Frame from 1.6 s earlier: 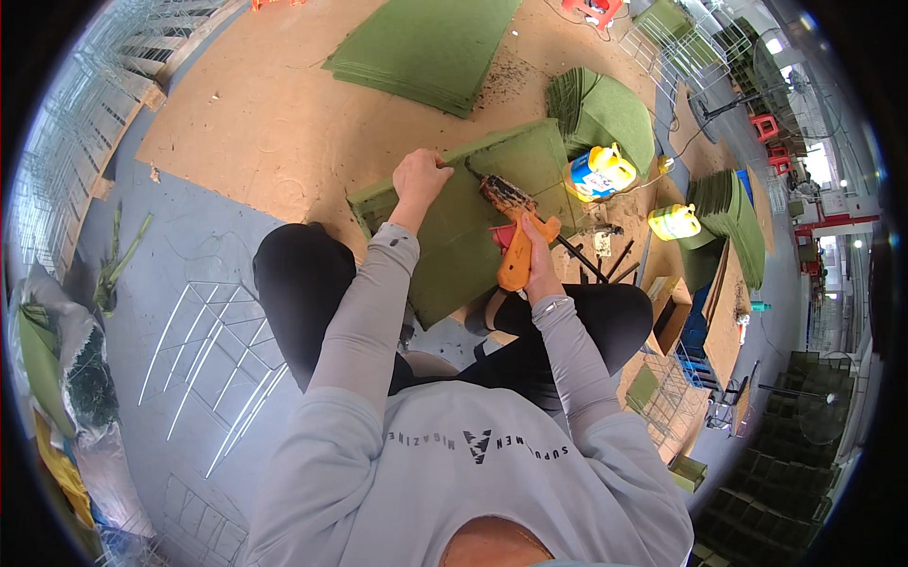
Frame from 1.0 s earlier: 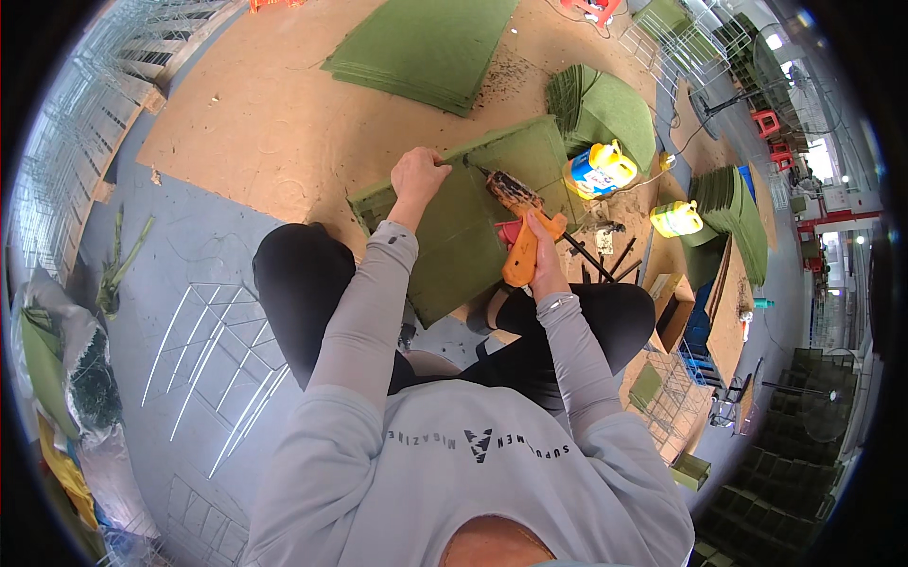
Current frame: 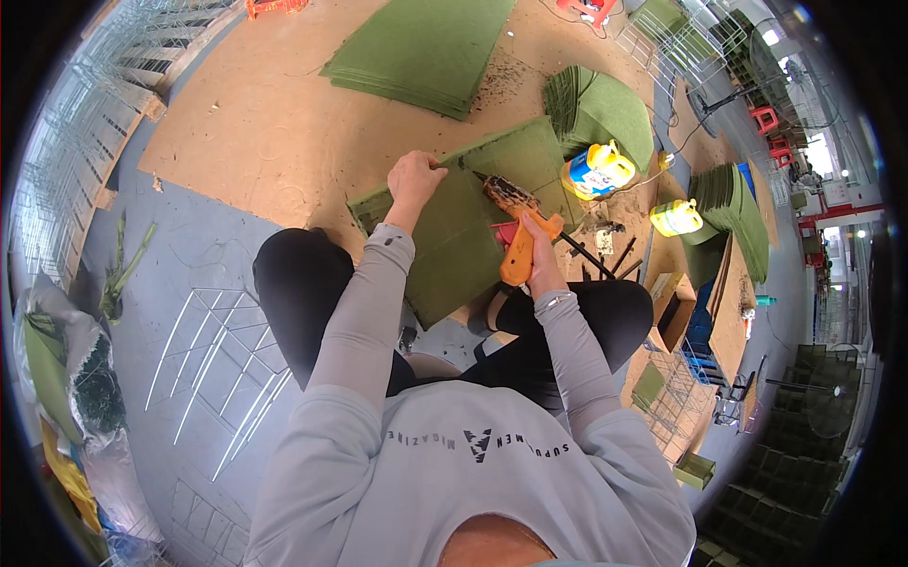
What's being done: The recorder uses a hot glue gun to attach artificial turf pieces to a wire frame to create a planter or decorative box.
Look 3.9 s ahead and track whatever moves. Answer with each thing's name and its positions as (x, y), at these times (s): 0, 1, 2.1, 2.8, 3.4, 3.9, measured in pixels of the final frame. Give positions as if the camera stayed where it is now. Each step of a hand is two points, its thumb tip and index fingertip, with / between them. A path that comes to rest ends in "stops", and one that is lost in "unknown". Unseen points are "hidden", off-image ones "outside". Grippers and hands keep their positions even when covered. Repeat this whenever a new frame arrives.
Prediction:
orange hot glue gun: (525, 221) (519, 202) (498, 206) (496, 211) (498, 205) (538, 185)
right hand: (525, 211)/(515, 215) (528, 195)/(511, 200) (496, 205)/(492, 205) (494, 210)/(492, 210) (495, 206)/(491, 205) (540, 185)/(531, 186)

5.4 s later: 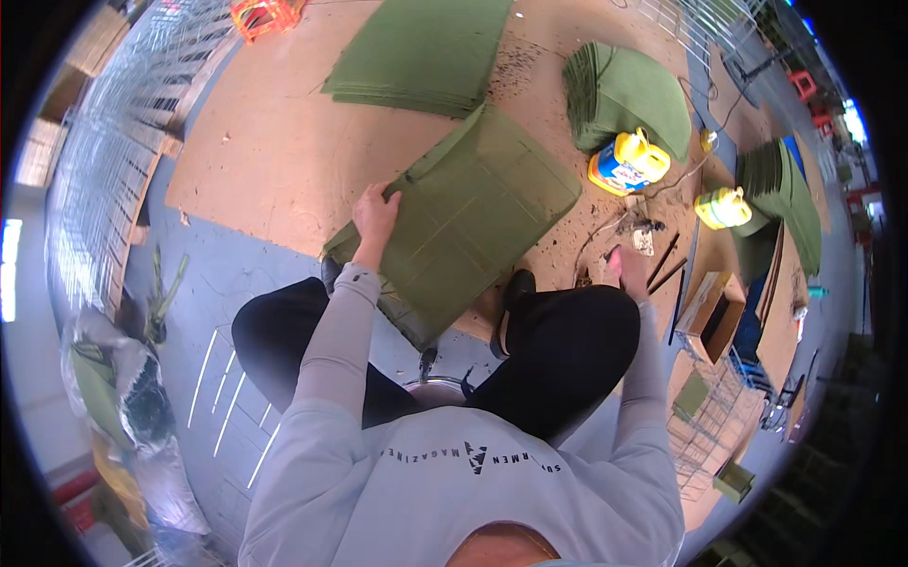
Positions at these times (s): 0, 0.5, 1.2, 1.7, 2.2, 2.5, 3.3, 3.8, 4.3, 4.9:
green turf-covered wire frame box: (454, 221) (455, 233) (451, 236) (461, 227) (470, 218) (457, 218) (458, 152) (458, 146) (459, 163) (459, 159)
left hand: (400, 194)/(388, 185) (416, 193)/(407, 184) (417, 193)/(408, 183) (418, 192)/(409, 182) (412, 195)/(401, 186) (396, 194)/(385, 185) (358, 204)/(352, 160) (452, 232)/(448, 214) (437, 259)/(441, 244) (438, 264)/(432, 260)
right hand: (612, 255)/(613, 258) (426, 209)/(419, 165) (429, 223)/(423, 178) (486, 241)/(479, 203) (576, 188)/(587, 176) (558, 183)/(566, 183) (577, 166)/(575, 164) (546, 167)/(540, 161) (478, 245)/(477, 235) (459, 250)/(465, 244)

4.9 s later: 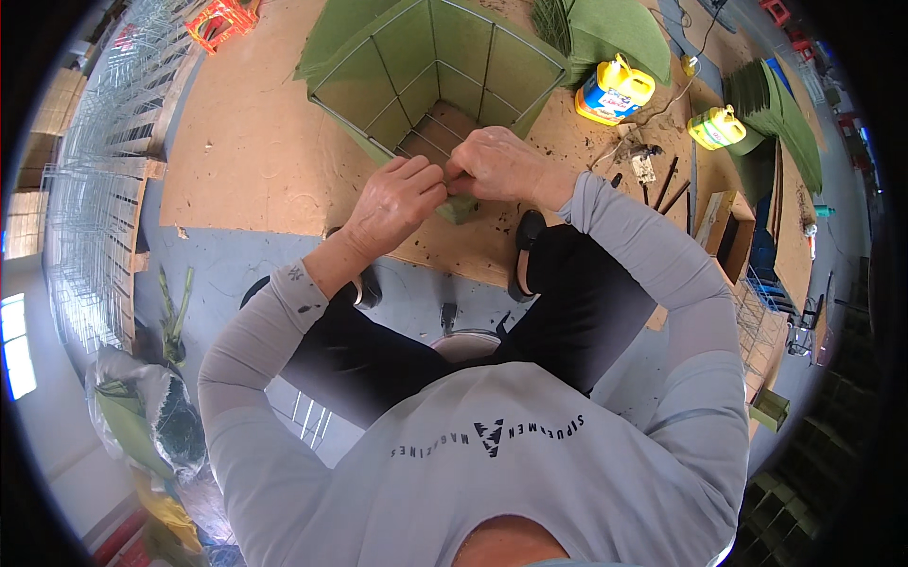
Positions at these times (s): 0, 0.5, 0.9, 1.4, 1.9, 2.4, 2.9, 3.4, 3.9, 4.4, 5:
green turf-covered wire frame box: (438, 98) (441, 94) (441, 92) (441, 93) (443, 96) (440, 95) (441, 95) (438, 98) (438, 97) (437, 99) (498, 109)
left hand: (436, 204)/(430, 200) (435, 202)/(439, 198) (450, 194)/(453, 188) (454, 182)/(450, 174) (446, 174)/(445, 157) (447, 192)/(445, 183) (443, 195)/(445, 177) (452, 196)/(450, 179) (455, 187)/(451, 178) (455, 189)/(451, 183) (440, 190)/(437, 184)
right hand: (455, 188)/(460, 182) (458, 184)/(456, 176) (459, 178)/(456, 173) (467, 195)/(467, 173) (468, 175)/(464, 166) (469, 183)/(466, 174) (460, 185)/(463, 178) (463, 180)/(461, 175) (464, 178)/(463, 174) (488, 128)/(489, 123) (583, 301)/(581, 304)

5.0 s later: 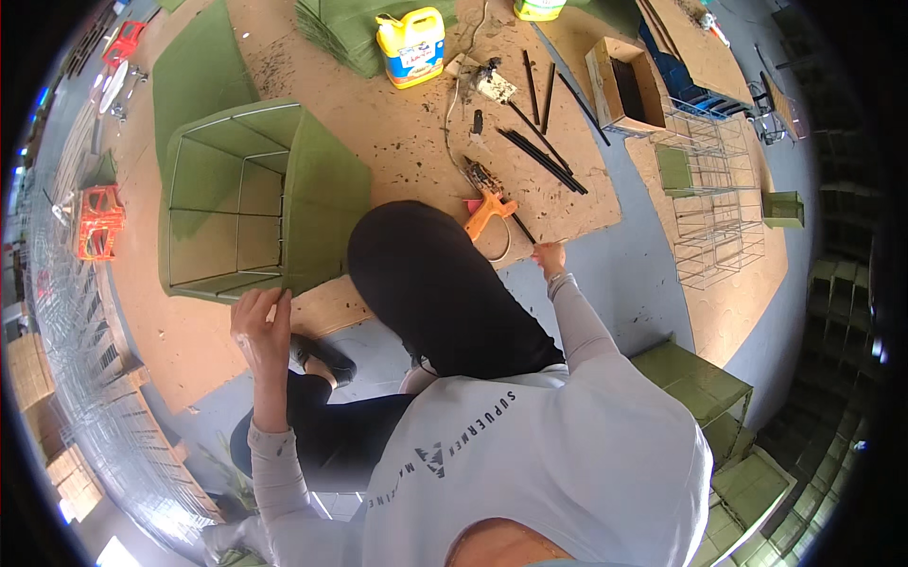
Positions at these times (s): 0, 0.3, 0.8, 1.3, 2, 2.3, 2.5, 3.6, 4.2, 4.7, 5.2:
orange hot glue gun: (490, 204) (464, 204) (515, 171) outside (372, 160) (367, 172) (367, 168) (375, 124) (377, 108) (379, 98) (377, 89)
green turf-covered wire frame box: (263, 201) (240, 220) (221, 234) (213, 242) (206, 249) stops
left hand: (276, 304)/(270, 303) (268, 315)/(262, 314) (283, 292)/(279, 290) (296, 289)/(290, 288) (300, 301)/(291, 297) stops
right hand: (516, 240)/(517, 243) (463, 219)/(467, 224) (503, 189)/(503, 181) (481, 11)/outside (365, 235)/(362, 217) (359, 247)/(358, 230) (359, 240)/(359, 226) (363, 192)/(366, 183) (358, 172)/(365, 167) (359, 164)/(366, 157) (358, 151)/(364, 144)

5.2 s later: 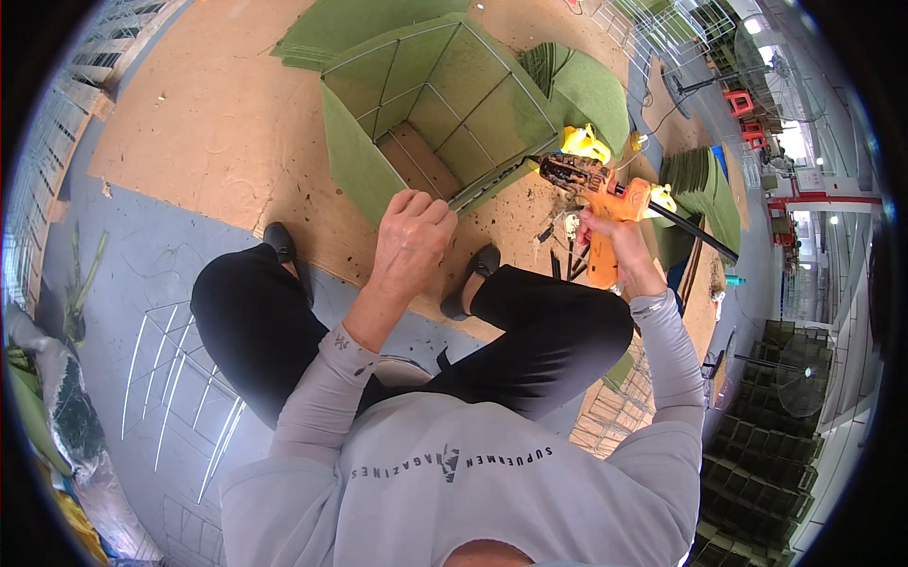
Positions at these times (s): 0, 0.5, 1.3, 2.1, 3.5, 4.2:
orange hot glue gun: (602, 193) (602, 193) (595, 201) (589, 200) (587, 158) (599, 177)
green turf-covered wire frame box: (433, 116) (431, 118) (433, 116) (432, 117) (431, 149) (426, 139)
left hand: (442, 233)/(444, 227) (441, 234)/(443, 227) (443, 233)/(443, 227) (443, 233)/(444, 227) (480, 273)/(477, 272) (462, 255)/(462, 250)
right hand: (583, 215)/(585, 215) (584, 212)/(586, 214) (579, 227)/(583, 227) (586, 209)/(574, 216) (570, 167)/(580, 164) (589, 189)/(594, 199)

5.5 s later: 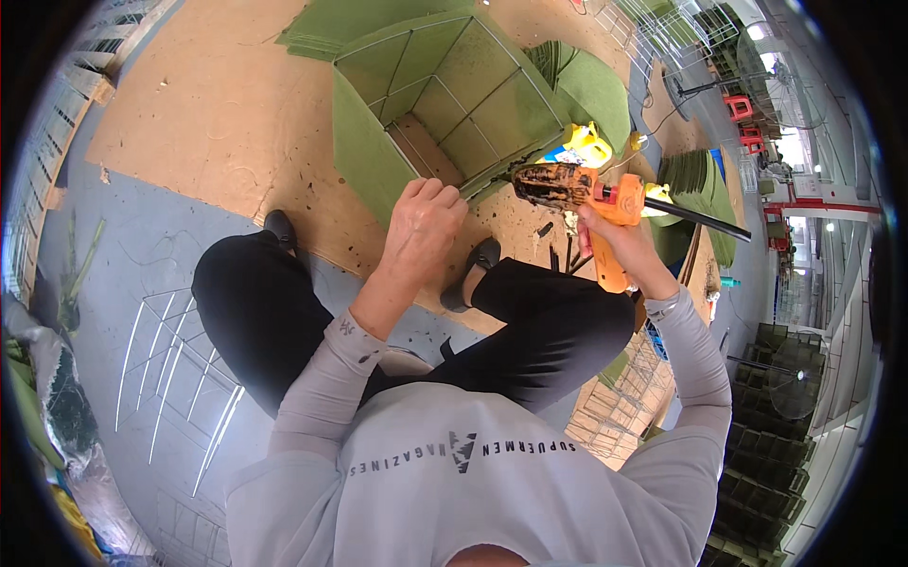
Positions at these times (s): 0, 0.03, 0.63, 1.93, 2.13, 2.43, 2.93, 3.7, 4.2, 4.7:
orange hot glue gun: (587, 196) (587, 195) (568, 207) (559, 212) (554, 214) (551, 219) (552, 219) (543, 218) (539, 211) (529, 205)
left hand: (448, 219)/(454, 214) (448, 219)/(454, 214) (447, 219)/(452, 213) (449, 220)/(447, 218) (447, 219)/(446, 217) (444, 217)/(444, 215) (418, 213)/(426, 204) (409, 206)/(419, 195) (410, 206)/(418, 197) unknown
right hand: (578, 209)/(580, 219) (578, 209)/(580, 219) (557, 227)/(565, 236) (547, 232)/(553, 236) (544, 236)/(551, 235) (538, 238)/(547, 247) (541, 242)/(547, 241) (532, 241)/(539, 237) (528, 237)/(536, 231) (522, 230)/(528, 221)

